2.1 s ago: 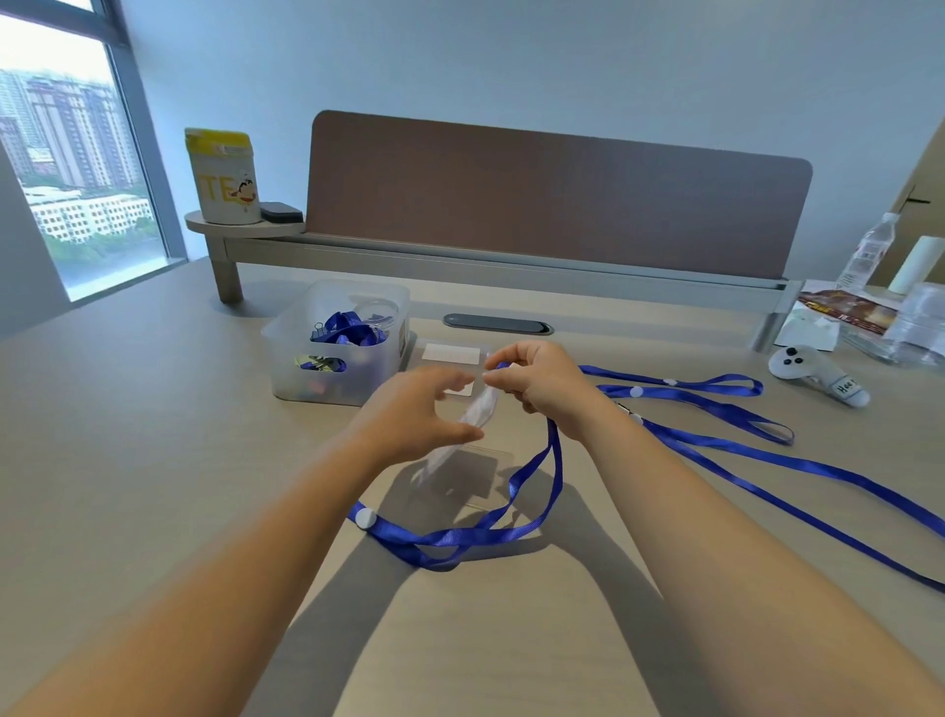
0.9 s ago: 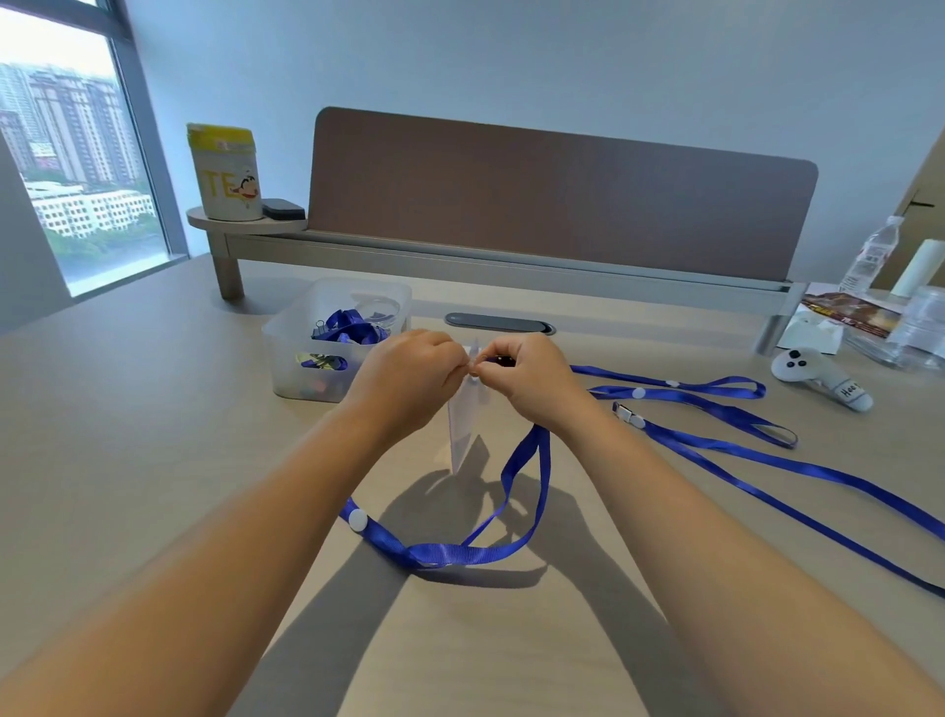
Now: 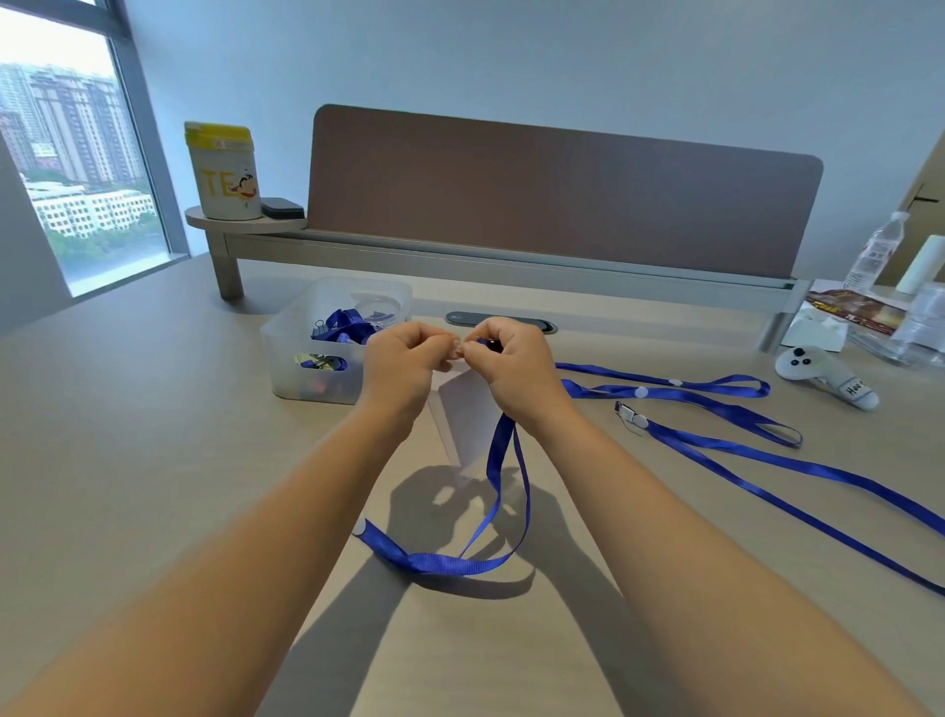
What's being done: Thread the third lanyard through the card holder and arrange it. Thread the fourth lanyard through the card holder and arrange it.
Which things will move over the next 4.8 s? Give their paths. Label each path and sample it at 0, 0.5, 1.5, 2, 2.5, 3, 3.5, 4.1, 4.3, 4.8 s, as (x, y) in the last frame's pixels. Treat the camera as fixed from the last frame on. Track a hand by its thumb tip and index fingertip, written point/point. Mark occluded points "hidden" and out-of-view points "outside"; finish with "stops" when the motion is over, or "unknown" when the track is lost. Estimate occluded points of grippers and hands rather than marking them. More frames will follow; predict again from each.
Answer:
clear card holder with white card: (467, 414) (466, 353) (416, 332) (288, 394) (279, 398) (256, 343) (239, 322) (402, 345) (499, 377) (513, 376)
blue lanyard with white button: (455, 566) (447, 563) (448, 510) (385, 515) (364, 499) (374, 303) (340, 325) hidden hidden hidden
blue lanyard with clip: (797, 466) (797, 466) (797, 466) (797, 466) (797, 466) (797, 466) (797, 466) (797, 466) (797, 466) (867, 467)
left hand: (447, 328)/(461, 330) (468, 358)/(468, 331) (390, 361)/(392, 342) (268, 392)/(270, 387) (255, 404)/(261, 388) (235, 316)/(243, 313) (215, 285)/(226, 282) (394, 340)/(397, 327) (484, 383)/(497, 350) (535, 382)/(554, 362)
right hand: (458, 335)/(452, 350) (479, 333)/(475, 342) (502, 312)/(493, 312) (369, 472)/(357, 467) (372, 501)/(373, 488) (381, 251)/(379, 249) (372, 315)/(356, 309) (552, 386)/(531, 376) (650, 431)/(639, 447) (644, 420)/(631, 410)

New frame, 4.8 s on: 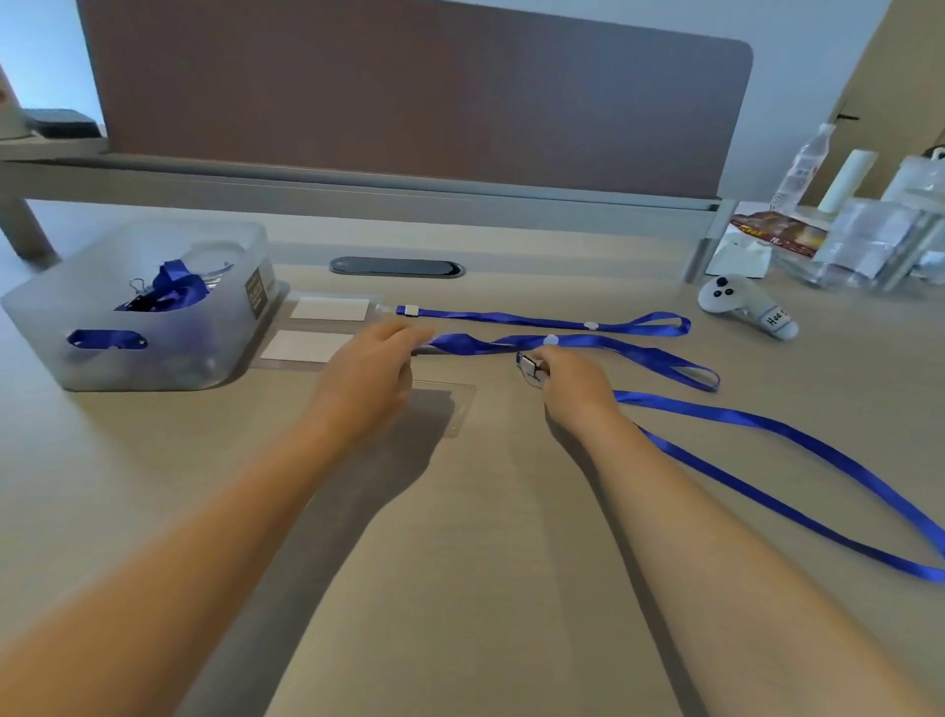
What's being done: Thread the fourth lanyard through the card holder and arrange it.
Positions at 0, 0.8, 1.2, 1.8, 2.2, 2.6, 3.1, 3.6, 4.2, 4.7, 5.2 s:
clear card holder with white card: (354, 344) (385, 338) (360, 399) (368, 398) (369, 314) (271, 294) (348, 355) (346, 363) (334, 312) (272, 303) (233, 293)
blue lanyard with clip: (783, 430) (847, 516) (733, 535) (678, 541) (489, 569) (475, 576) (465, 540) (443, 506) (441, 536) (507, 515) (573, 525)
left hand: (400, 346)/(428, 318) (355, 344)/(374, 309) (333, 350)/(346, 296) (345, 330)/(361, 303) (339, 328)/(353, 266) (319, 408)/(359, 351) (357, 304)/(367, 300) (358, 303)/(368, 312) (309, 271)/(333, 336) (261, 303)/(236, 305) (225, 289)/(187, 285)
right hand: (548, 377)/(536, 365) (488, 353)/(521, 391) (442, 341)/(430, 375) (408, 316)/(393, 352) (396, 305)/(368, 332) (383, 316)/(369, 347) (367, 320)/(343, 340) (354, 316)/(346, 332) (352, 278)/(334, 295) (436, 374)/(435, 307) (503, 359)/(463, 405)

